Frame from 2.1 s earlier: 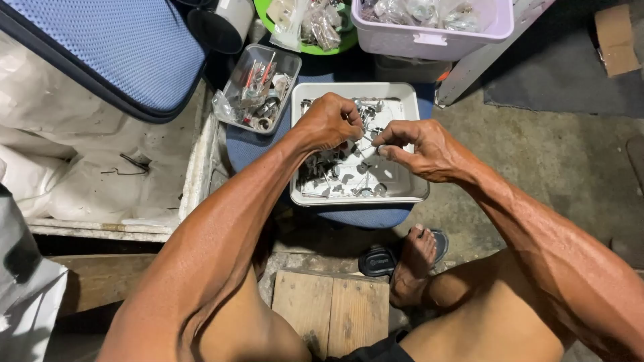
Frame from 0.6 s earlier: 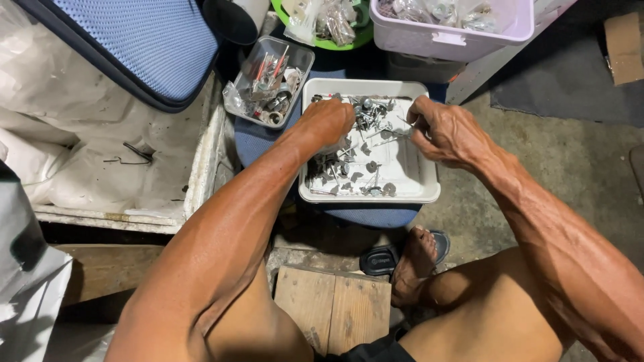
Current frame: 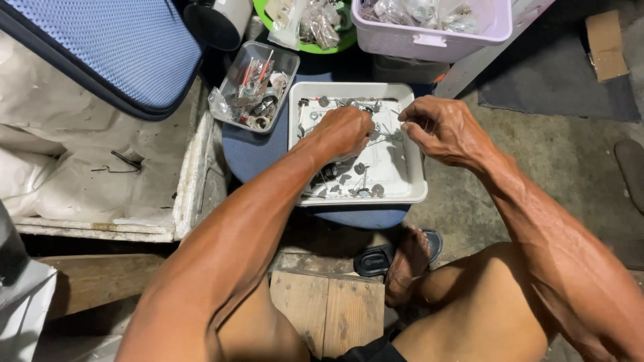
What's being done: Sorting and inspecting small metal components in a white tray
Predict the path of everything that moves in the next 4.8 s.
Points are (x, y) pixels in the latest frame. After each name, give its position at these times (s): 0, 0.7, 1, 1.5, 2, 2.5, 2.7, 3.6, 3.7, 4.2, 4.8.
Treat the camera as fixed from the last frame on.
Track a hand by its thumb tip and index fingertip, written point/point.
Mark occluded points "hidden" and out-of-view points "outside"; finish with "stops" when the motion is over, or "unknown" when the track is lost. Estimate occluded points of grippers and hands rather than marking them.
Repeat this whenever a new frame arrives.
silver roofing nail: (399, 128) (402, 133) (397, 131) (389, 122) (383, 140) hidden hidden hidden hidden hidden hidden
silver roofing nail: hidden hidden hidden hidden hidden hidden (340, 154) (363, 145) (364, 145) (351, 143) (355, 131)
round metal washer: hidden (388, 120) (391, 125) (389, 121) (383, 140) hidden hidden hidden hidden hidden hidden
left hand: (360, 140)/(360, 141) (380, 124)/(387, 119) (379, 125)/(388, 124) (379, 123)/(389, 119) (309, 153)/(311, 155) (310, 143)/(313, 143) (307, 144)/(308, 145) (319, 137)/(323, 139) (322, 139)/(321, 130) (333, 129)/(339, 129) (347, 129)/(356, 129)
right hand: (407, 125)/(404, 122) (411, 138)/(407, 131) (408, 137)/(403, 134) (396, 130)/(400, 121) (387, 152)/(379, 143) (343, 168)/(339, 165) (361, 168)/(352, 161) (371, 142)/(360, 141) (369, 145)/(361, 140) (361, 143)/(352, 137) (359, 133)/(356, 128)

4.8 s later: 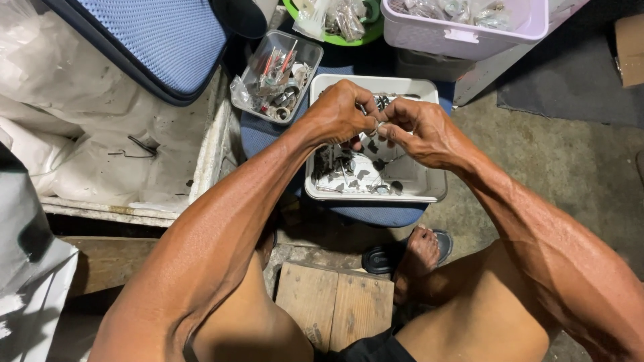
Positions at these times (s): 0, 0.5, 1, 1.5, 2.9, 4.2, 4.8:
silver roofing nail: (378, 128) (406, 123) hidden hidden hidden hidden hidden
long twisted nail: hidden hidden hidden (395, 124) (372, 124) (403, 127) (403, 127)
long twisted nail: (397, 158) (397, 158) (397, 158) (397, 158) (397, 158) (397, 158) (427, 142)
left hand: (371, 125)/(379, 125) (328, 129)/(333, 130) (327, 125)/(329, 125) (339, 123)/(336, 115) (367, 119)/(370, 123) (375, 146)/(369, 142) (387, 175)/(391, 174)
right hand: (383, 130)/(380, 124) (420, 123)/(413, 119) (400, 127)/(396, 115) (403, 124)/(405, 118) (375, 128)/(383, 125) (424, 136)/(417, 135) (441, 144)/(436, 139)

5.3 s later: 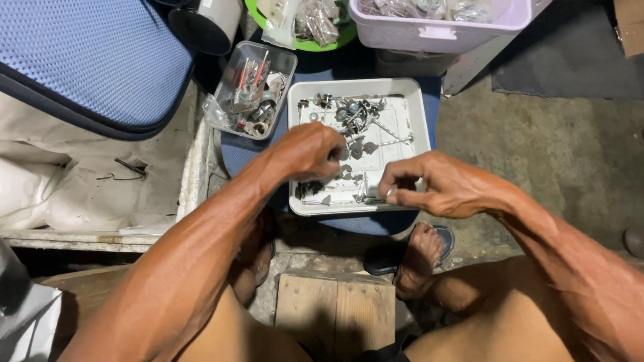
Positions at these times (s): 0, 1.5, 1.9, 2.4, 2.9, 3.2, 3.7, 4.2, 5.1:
silver nail with washer: hidden hidden hidden hidden (360, 142) (370, 128) (377, 127) (378, 121) (381, 124)
left hand: (333, 171)/(334, 167) (348, 131)/(352, 128) (330, 139)/(337, 137) (318, 142)/(317, 143) (345, 136)/(349, 142) (374, 121)/(368, 122) (375, 126)/(374, 124) (369, 120)/(374, 117) (372, 115)/(378, 121)
right hand: (387, 197)/(388, 201) (398, 150)/(397, 153) (392, 158)/(393, 156) (391, 148)/(388, 150) (377, 142)/(372, 137) (373, 128)/(377, 117) (378, 129)/(386, 124) (378, 122)/(385, 117) (381, 127)/(388, 124)

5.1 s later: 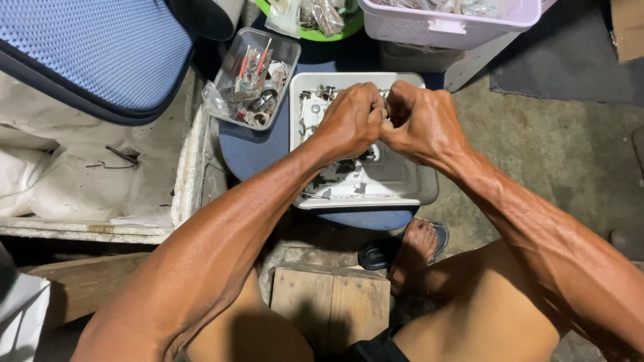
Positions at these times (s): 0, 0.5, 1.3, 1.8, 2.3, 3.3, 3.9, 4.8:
silver roofing nail: hidden hidden (372, 142) (373, 138) (376, 121) hidden hidden hidden
left hand: (376, 108)/(382, 114) (356, 112)/(355, 115) (343, 114)/(353, 110) (354, 116)/(360, 110) (363, 116)/(371, 114) (335, 137)/(335, 121) (363, 130)/(362, 122) (358, 113)/(344, 117)
right hand: (385, 120)/(392, 118) (393, 156)/(399, 150) (378, 140)/(375, 139) (381, 136)/(378, 134) (385, 125)/(381, 112) (378, 136)/(374, 128) (380, 124)/(377, 128) (386, 135)/(393, 127)

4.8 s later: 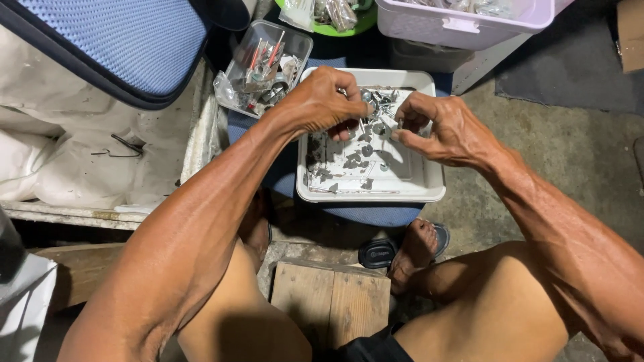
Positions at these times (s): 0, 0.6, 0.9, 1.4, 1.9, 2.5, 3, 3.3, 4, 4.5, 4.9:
silver roofing nail: (394, 130) (399, 103) (398, 109) (403, 113) (394, 127) (380, 136) (385, 131) hidden hidden hidden hidden
left hand: (371, 109)/(357, 113) (352, 99)/(353, 111) (333, 128)/(336, 125) (328, 130)/(330, 127) (336, 128)/(341, 132) (356, 132)/(363, 130) (374, 122)/(378, 122) (319, 125)/(327, 122) (362, 121)/(359, 131) (351, 94)/(362, 97) (337, 121)/(341, 123)
right hand: (397, 132)/(404, 125) (400, 103)/(403, 102) (402, 113)/(400, 104) (408, 115)/(406, 108) (396, 134)/(392, 125) (383, 142)/(378, 135) (389, 141)/(395, 131) (398, 142)/(397, 131) (383, 140)/(385, 123) (389, 141)/(396, 141) (414, 159)/(410, 148)

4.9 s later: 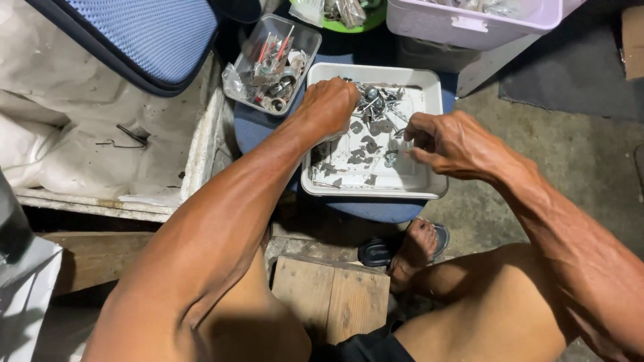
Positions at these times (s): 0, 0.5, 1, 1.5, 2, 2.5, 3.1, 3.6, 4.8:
silver roofing nail: (401, 132) (401, 132) (393, 130) (401, 113) (406, 116) (392, 129) (395, 138) stops
left hand: (341, 117)/(344, 119) (333, 108)/(341, 107) (391, 112)/(395, 113) (383, 114)/(384, 119) (395, 109)/(397, 112) (361, 105)/(367, 107) (351, 132)/(352, 132) (355, 127)/(362, 131) (348, 148)/(353, 146)
right hand: (416, 155)/(412, 144) (414, 144)/(413, 140) (403, 125)/(397, 116) (411, 106)/(410, 97) (414, 113)/(408, 105) (391, 128)/(404, 126) (400, 139)/(397, 136) (400, 145)/(398, 143) (405, 142)/(400, 140)

